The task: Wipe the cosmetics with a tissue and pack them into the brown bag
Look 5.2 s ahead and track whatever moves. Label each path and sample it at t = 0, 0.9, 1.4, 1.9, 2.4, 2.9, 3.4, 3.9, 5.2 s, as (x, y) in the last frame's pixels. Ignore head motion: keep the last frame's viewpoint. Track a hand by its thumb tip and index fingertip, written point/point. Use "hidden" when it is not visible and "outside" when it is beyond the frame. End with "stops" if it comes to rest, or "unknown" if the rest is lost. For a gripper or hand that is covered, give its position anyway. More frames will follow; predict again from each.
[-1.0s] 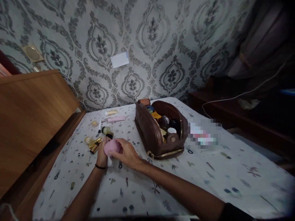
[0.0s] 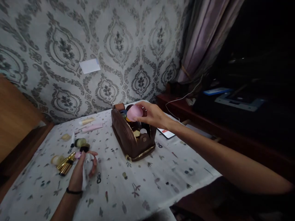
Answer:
round pink jar: (135, 113) (135, 125) stops
white tissue: (87, 168) (90, 165) (91, 166) (80, 159) hidden hidden hidden (99, 153) (92, 155)
long pink tube with silver cap: (91, 128) (91, 128) (91, 128) (91, 128) (95, 125) (92, 122) (109, 148) (106, 165) (102, 170)
left hand: (87, 150)/(96, 154) (91, 150)/(99, 154) (92, 149)/(100, 154) (82, 138)/(86, 140) (94, 129)/(92, 125) (90, 127)/(87, 127) (108, 152)/(107, 147) (102, 147)/(101, 139) (94, 149)/(87, 140)
right hand: (134, 118)/(134, 106) (138, 125)/(133, 121) (125, 121)/(127, 125) (95, 156)/(101, 164) (99, 158)/(103, 165) (99, 155)/(102, 161) (106, 144)/(105, 136) unknown

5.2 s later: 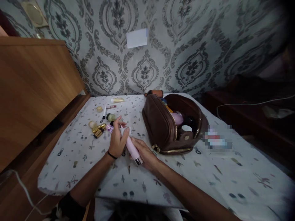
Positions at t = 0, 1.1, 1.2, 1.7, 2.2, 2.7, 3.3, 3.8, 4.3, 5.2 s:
white tissue: (124, 132) (144, 148) (145, 150) (126, 140) (124, 136) (134, 156) (148, 149) (161, 142) (175, 143) (174, 144)
long pink tube with silver cap: (133, 149) (138, 135) (139, 136) (134, 148) (133, 146) (139, 128) (148, 134) (256, 128) (199, 105) (172, 111)
left hand: (127, 128)/(122, 117) (142, 144)/(139, 126) (146, 148)/(139, 126) (129, 128)/(125, 122) (127, 126)/(126, 126) (143, 142)/(139, 131) unknown
right hand: (130, 138)/(126, 144) (137, 133)/(136, 132) (138, 134)/(137, 132) (130, 136)/(128, 139) (131, 137)/(129, 138) (139, 131)/(137, 126) (146, 141)/(148, 131) (273, 129)/(254, 122) (201, 104)/(196, 102) (182, 101)/(175, 103)

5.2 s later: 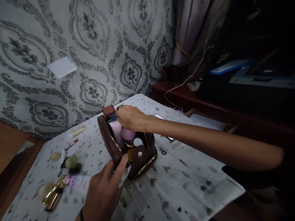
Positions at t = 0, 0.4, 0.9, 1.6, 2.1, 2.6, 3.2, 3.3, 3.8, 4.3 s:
white tissue: (124, 175) (124, 175) (125, 175) (124, 176) (102, 195) (38, 199) (60, 193) (60, 188) hidden hidden
left hand: (117, 172)/(126, 153) (115, 173)/(125, 153) (114, 173)/(125, 154) (119, 176)/(127, 154) (99, 193)/(100, 170) (24, 190)/(25, 185) (62, 190)/(65, 175) (63, 185)/(64, 172) (68, 162)/(69, 158) (72, 161)/(71, 155)
right hand: (119, 117)/(117, 120) (118, 123)/(116, 124) (117, 122)/(114, 128) (117, 123)/(115, 126) (115, 124)/(115, 126) (88, 208)/(93, 210) (96, 200)/(90, 204) (96, 200)/(91, 204) (95, 204)/(96, 206) (96, 203)/(96, 205)

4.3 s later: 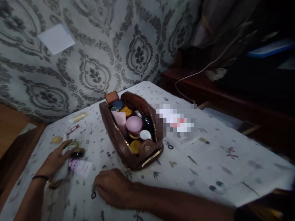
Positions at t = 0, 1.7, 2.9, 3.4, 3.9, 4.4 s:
white tissue: hidden (60, 195) hidden (74, 199) (86, 189) (68, 198)
white tube with purple print and pink cap: (81, 167) (90, 185) (83, 194) (86, 185) (94, 181) (88, 186)
left hand: (72, 148)/(72, 141) (67, 181)/(66, 193) unknown
right hand: (96, 190)/(97, 192) (95, 188)/(91, 176) (82, 198)/(90, 196) (83, 209)/(90, 193) (81, 203)/(80, 192) (84, 197)/(77, 189)

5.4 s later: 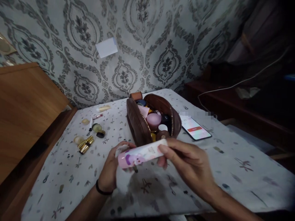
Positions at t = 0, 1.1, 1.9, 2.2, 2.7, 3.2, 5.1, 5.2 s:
white tissue: (123, 174) (143, 142) (144, 142) (129, 142) hidden hidden (117, 160) (110, 153)
white tube with purple print and pink cap: (142, 154) (150, 118) (148, 122) stops
pale yellow tube with white cap: (104, 109) (104, 109) (104, 109) (104, 109) (104, 109) (107, 108) hidden (115, 171)
left hand: (132, 151)/(134, 148) (133, 140)/(151, 127) (135, 140)/(151, 126) (130, 140)/(134, 127) (106, 115)/(106, 114) (105, 109)/(105, 108) (117, 144)/(119, 138) (111, 137)/(112, 138)
right hand: (158, 145)/(158, 157) (157, 118)/(155, 119) (153, 117)/(148, 119) (166, 110)/(160, 114) (129, 174)/(128, 179) (122, 163)/(114, 162) (114, 153)/(107, 156) (115, 156)/(106, 159)

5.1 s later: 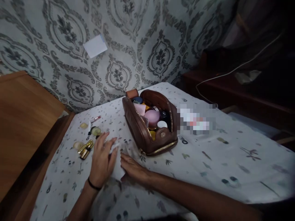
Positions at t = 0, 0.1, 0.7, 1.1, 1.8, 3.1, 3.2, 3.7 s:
white tissue: (118, 165) (109, 157) (100, 145) (86, 149) (87, 160) (101, 162) (103, 164) (100, 151)
pale yellow tube with white cap: hidden (116, 175) (114, 153) (112, 154) (110, 161) (111, 169) (113, 161) (117, 160)
left hand: (115, 148)/(118, 140) (109, 141)/(110, 142) (107, 147)/(116, 158) (92, 150)/(96, 162) (96, 156)/(99, 156) (107, 161)/(101, 158) (109, 165)/(103, 161) (111, 165)/(109, 155)
right hand: (113, 158)/(107, 160) (114, 160)/(106, 164) (117, 151)/(112, 153) (114, 154)/(113, 156) (109, 167)/(106, 164) (112, 185)/(112, 169) (113, 175)/(113, 162) (115, 171)/(117, 160)

